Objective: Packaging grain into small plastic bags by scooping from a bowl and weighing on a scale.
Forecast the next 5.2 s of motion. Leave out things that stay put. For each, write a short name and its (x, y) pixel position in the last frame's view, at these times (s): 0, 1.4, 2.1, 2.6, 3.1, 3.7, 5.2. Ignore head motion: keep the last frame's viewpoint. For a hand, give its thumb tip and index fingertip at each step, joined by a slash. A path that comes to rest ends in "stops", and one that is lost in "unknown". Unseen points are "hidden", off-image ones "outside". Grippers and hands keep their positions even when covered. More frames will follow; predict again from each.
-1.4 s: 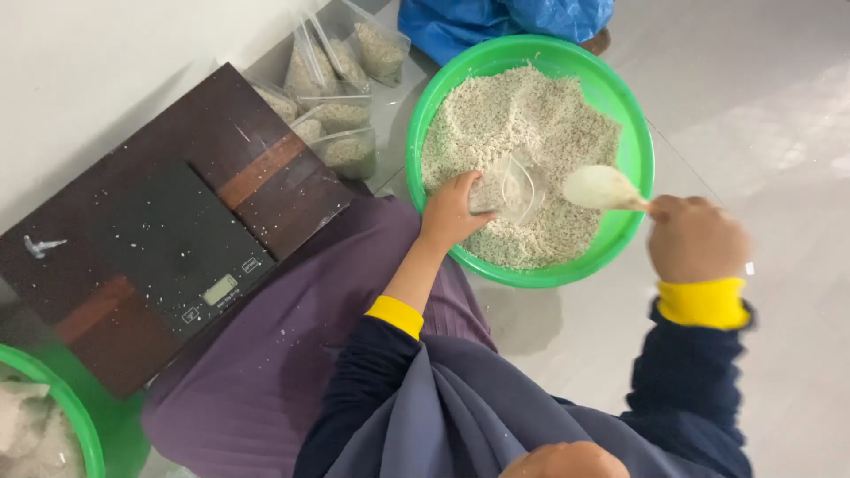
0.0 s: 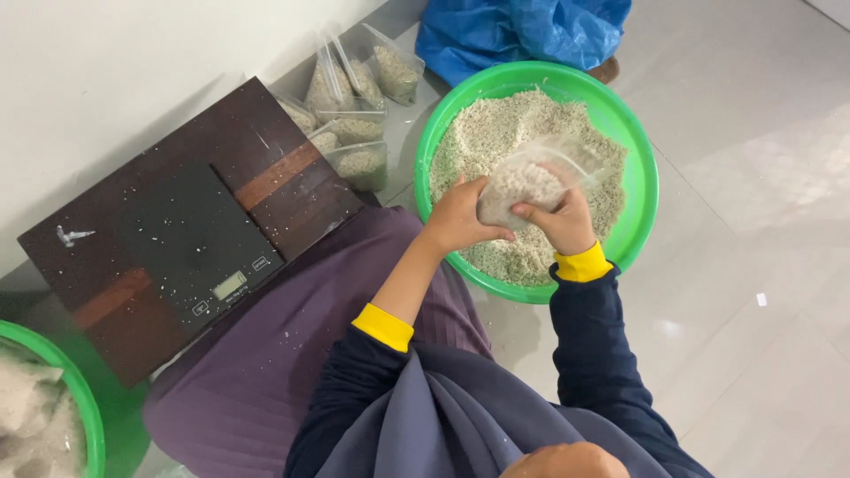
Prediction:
clear zip bag filled with grain: (523, 190) (525, 185) (462, 179) (259, 211) (167, 242) (162, 253) (122, 277)
left hand: (515, 239)/(496, 191) (519, 246)/(499, 184) (461, 249)/(434, 172) (278, 272)/(213, 216) (183, 283)/(122, 249) (185, 304)/(108, 264) (117, 295)/(48, 262)
right hand: (514, 213)/(540, 165) (505, 222)/(532, 153) (466, 221)/(473, 174) (295, 242)/(276, 195) (205, 264)/(169, 210) (206, 278)/(167, 203) (163, 219)/(151, 195)

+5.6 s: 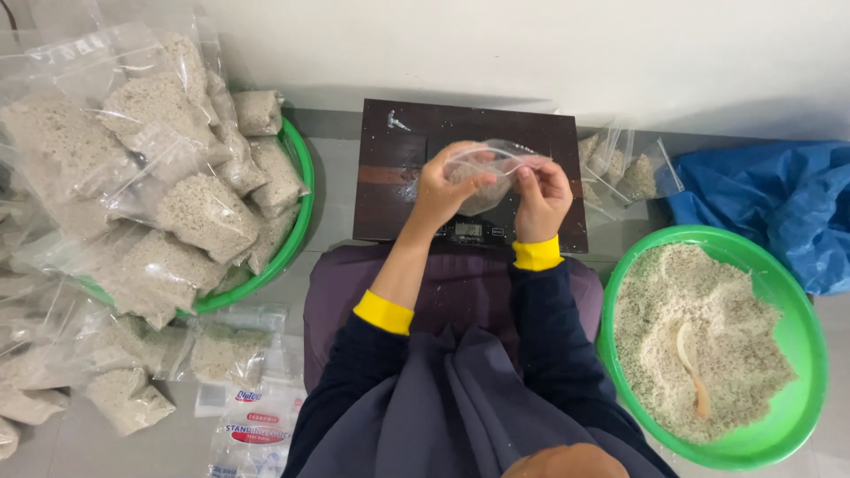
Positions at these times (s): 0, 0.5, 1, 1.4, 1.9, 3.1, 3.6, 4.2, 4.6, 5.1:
clear zip bag filled with grain: (481, 178) (486, 245) (488, 255) (488, 255) (485, 259) (492, 262) (489, 263) (487, 266) (481, 257) (399, 247)
left hand: (503, 182)/(487, 150) (489, 211)/(483, 204) (492, 219)/(486, 215) (497, 219)/(488, 219) (499, 233)/(491, 226) (482, 241)/(483, 249) (489, 243)/(490, 248) (498, 245)/(499, 245) (485, 236)/(485, 237) (371, 225)/(390, 230)
right hand: (525, 167)/(528, 162) (528, 213)/(530, 215) (523, 217)/(522, 218) (509, 216)/(511, 218) (494, 229)/(497, 229) (517, 237)/(522, 233) (514, 235)/(520, 231) (505, 237)/(508, 234) (510, 234)/(506, 230) (412, 265)/(410, 200)

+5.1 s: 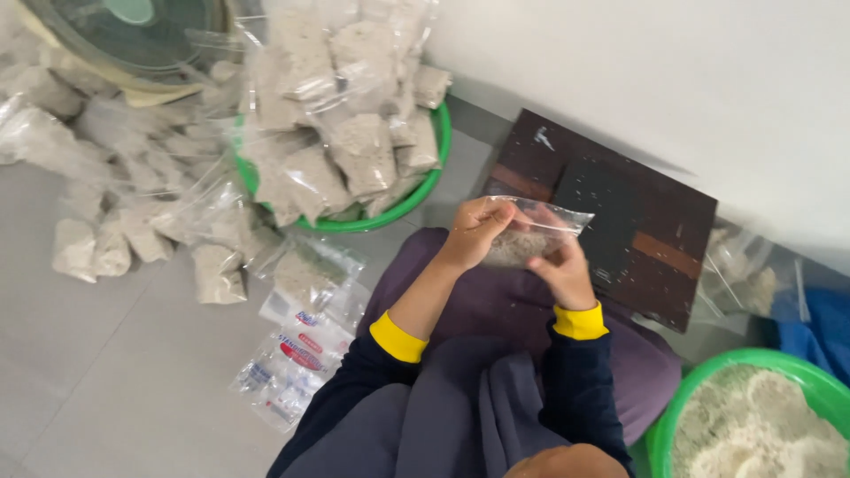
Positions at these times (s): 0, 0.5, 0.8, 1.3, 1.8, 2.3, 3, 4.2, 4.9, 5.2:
clear zip bag filled with grain: (522, 240) (364, 184) (295, 154) (303, 153) (300, 151) (291, 136) (298, 144) stops
left hand: (517, 209)/(526, 221) (322, 151)/(313, 133) (312, 206)/(238, 159) (323, 206)/(269, 158) (321, 203)/(273, 168) (315, 189)/(270, 156) (283, 216)/(276, 222) (327, 373)/(292, 346) (331, 371)/(286, 346) (348, 354)/(298, 322)
right hand: (530, 261)/(547, 205) (363, 225)/(375, 177) (298, 184)/(311, 141) (313, 159)/(327, 137) (339, 194)/(326, 168) (324, 193)/(317, 165) (334, 210)/(349, 213) (336, 337)/(333, 314) (340, 332)/(343, 323) (337, 322)/(329, 316)

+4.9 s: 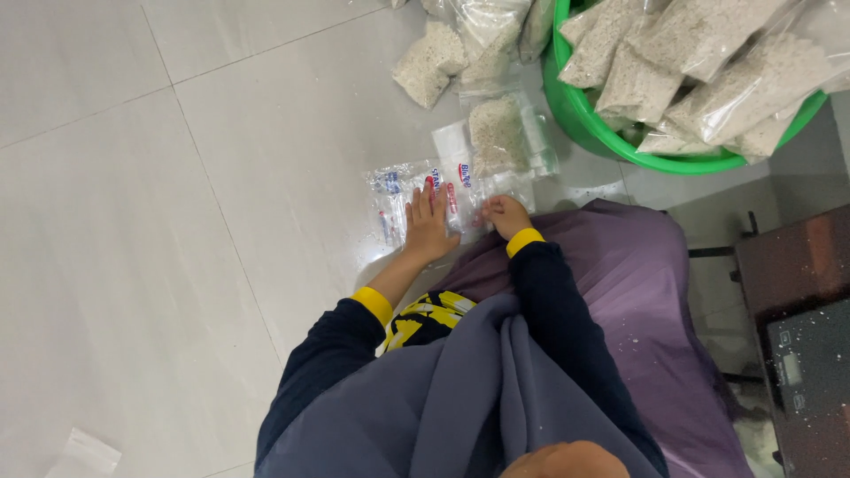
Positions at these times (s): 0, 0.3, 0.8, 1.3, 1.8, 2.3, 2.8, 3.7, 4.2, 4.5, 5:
empty clear zip pouch: (475, 207) (488, 212) (598, 240) (733, 336) (787, 416) (820, 443) (816, 433) (781, 404) (774, 407) (792, 402) (782, 402)
left hand: (459, 238)/(443, 185) (498, 244)/(486, 181) (606, 280)/(622, 209) (726, 387)/(797, 336) (769, 457)/(847, 418) outside outside (737, 350)/(758, 334) (752, 361)/(754, 357) (764, 372)/(763, 366) (746, 397)/(749, 386)
right hand: (482, 210)/(487, 203) (501, 205)/(498, 194) (629, 250)/(634, 235) (756, 369)/(760, 351) (802, 442)/(797, 422) (843, 453)/(840, 434) (835, 436)/(837, 422) (807, 464)/(829, 464) (787, 449)/(807, 450) (811, 451)/(847, 471) (793, 416)/(809, 402)

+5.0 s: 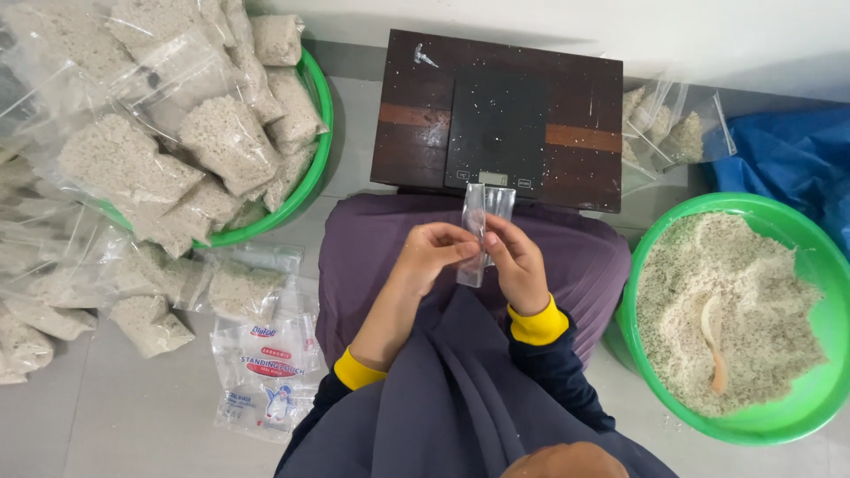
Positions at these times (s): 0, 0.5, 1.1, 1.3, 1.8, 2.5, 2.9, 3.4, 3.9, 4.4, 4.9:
empty clear zip pouch: (486, 226) (490, 219) (499, 214) (501, 212) (459, 231) (486, 222) (492, 223) (493, 224) (497, 227) (499, 224) (493, 236)
left hand: (477, 246)/(475, 236) (509, 272)/(495, 259) (501, 257)/(490, 258) (493, 258)/(479, 265) (490, 263)/(474, 270) (504, 243)/(483, 253) (505, 207)/(494, 226) (501, 204)/(495, 217) (496, 212)/(493, 226) (494, 221)/(489, 234) (501, 243)/(475, 264)
right hand: (490, 231)/(486, 211) (492, 239)/(490, 219) (506, 241)/(489, 224) (493, 246)/(485, 229) (488, 243)/(480, 231) (500, 230)/(498, 242) (506, 202)/(501, 215) (504, 199)/(510, 212) (505, 207)/(514, 221) (504, 206)/(500, 226) (503, 245)/(497, 252)

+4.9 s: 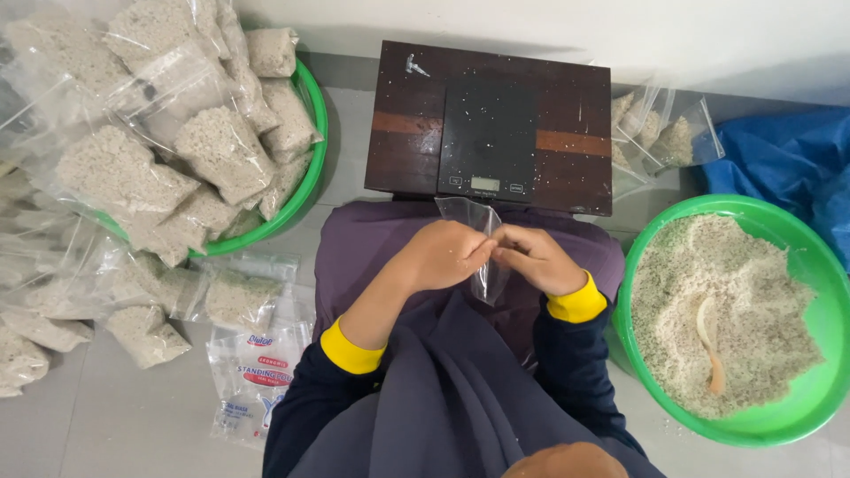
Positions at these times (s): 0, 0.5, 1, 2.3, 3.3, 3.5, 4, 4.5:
empty clear zip pouch: (483, 239) (478, 253) (489, 259) (517, 175) (501, 193) (510, 186) (507, 202) (509, 187)
left hand: (491, 245)/(466, 267) (492, 267)/(463, 285) (494, 234)/(475, 263) (506, 198)/(493, 216) (493, 186)/(480, 200) (495, 194)/(478, 215) (520, 271)/(510, 153) (521, 250)/(487, 152)
right hand: (494, 248)/(488, 255) (497, 261)/(494, 273) (498, 228)/(491, 244) (508, 185)/(505, 203) (509, 174)/(521, 190) (509, 186)/(503, 198) (507, 210)/(508, 227) (504, 212)/(527, 173)

